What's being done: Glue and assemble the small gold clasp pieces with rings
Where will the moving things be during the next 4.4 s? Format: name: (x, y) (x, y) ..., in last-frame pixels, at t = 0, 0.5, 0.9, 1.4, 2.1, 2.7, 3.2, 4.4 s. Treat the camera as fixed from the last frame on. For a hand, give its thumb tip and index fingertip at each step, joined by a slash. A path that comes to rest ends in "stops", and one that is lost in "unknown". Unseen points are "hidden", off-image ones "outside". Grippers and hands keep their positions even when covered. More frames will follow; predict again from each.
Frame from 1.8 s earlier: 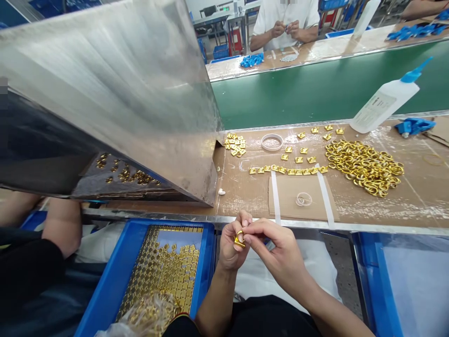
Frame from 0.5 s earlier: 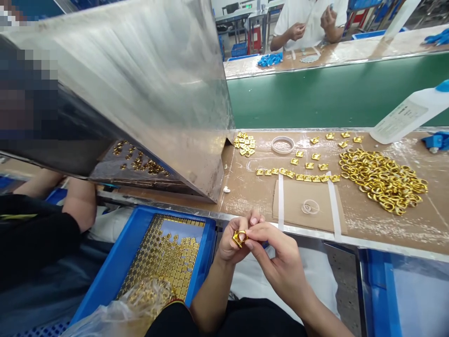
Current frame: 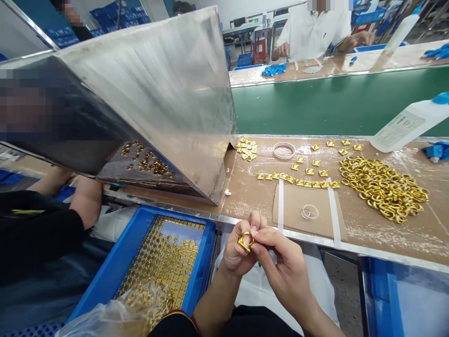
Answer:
gold clasp with ring: (246, 242) (250, 242) (255, 244) (251, 242) (245, 243) (241, 232) (239, 237) (234, 243)
left hand: (241, 250)/(244, 246) (244, 245)/(255, 248) (253, 255)/(258, 252) (243, 249)/(252, 248) (240, 251)/(245, 247) (234, 229)/(244, 238) (231, 239)/(240, 245) (226, 244)/(235, 249)
right hand: (254, 243)/(249, 245) (260, 247)/(256, 242) (265, 248)/(258, 238) (259, 245)/(253, 237) (255, 242)/(246, 234) (252, 236)/(244, 233) (249, 238)/(242, 236) (240, 243)/(235, 240)

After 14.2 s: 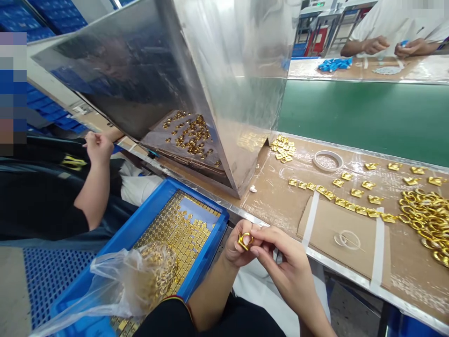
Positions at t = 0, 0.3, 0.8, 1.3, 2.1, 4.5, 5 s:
gold clasp with ring: (245, 242) (251, 248) (271, 251) (304, 261) (403, 234) (400, 230) (400, 230)
left hand: (158, 150)/(173, 150) (245, 247)/(246, 245) (281, 262)/(269, 258) (289, 259)/(289, 241) (264, 245)/(265, 242) (213, 223)/(217, 223) (336, 293)/(334, 284)
right hand: (253, 244)/(247, 238) (259, 245)/(253, 239) (273, 262)/(270, 239) (307, 273)/(312, 242) (398, 235)/(404, 227) (361, 268)/(357, 266) (332, 284)/(320, 293)

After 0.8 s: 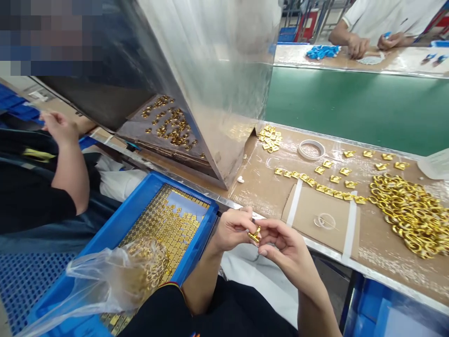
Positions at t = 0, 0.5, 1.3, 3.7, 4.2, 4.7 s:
gold clasp with ring: (255, 236) (284, 242) (371, 213) (368, 210) stops
square gold clasp piece: hidden hidden hidden hidden (303, 258) (308, 232)
left hand: (263, 245)/(253, 243) (271, 242)/(272, 226) (250, 231)/(251, 229) (200, 215)/(205, 214) (312, 267)/(311, 260) (315, 240)/(316, 231)
right hand: (256, 247)/(254, 225) (287, 253)/(292, 225) (366, 214)/(372, 206) (334, 244)/(331, 243) (309, 260)/(299, 268) (340, 237)/(341, 232)

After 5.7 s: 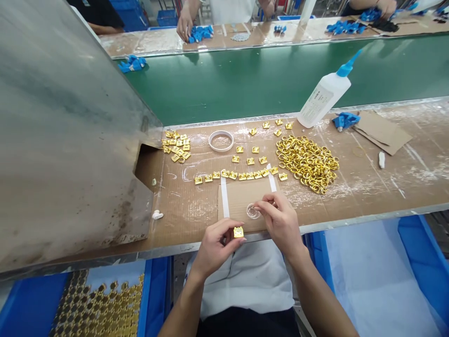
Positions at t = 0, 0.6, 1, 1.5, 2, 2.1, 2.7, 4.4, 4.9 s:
thin glue toothpick: (253, 209) (261, 209) (261, 207) (263, 207) (258, 222) (253, 224) (247, 227) (245, 227) hidden
right hand: (260, 203)/(252, 209) (268, 206)/(261, 210) (268, 203)/(263, 207) (271, 201)/(266, 206) (265, 218)/(259, 220) (260, 222)/(254, 224) (253, 226)/(246, 226) (247, 225)/(241, 225) (234, 224)/(235, 222)

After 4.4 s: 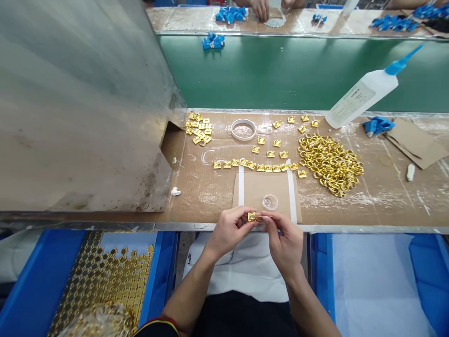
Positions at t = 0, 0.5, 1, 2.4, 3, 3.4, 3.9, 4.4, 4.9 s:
right hand: (265, 215)/(257, 215) (246, 214)/(248, 212) (268, 218)/(255, 217) (265, 221)/(259, 220) (268, 220)/(261, 219) stops

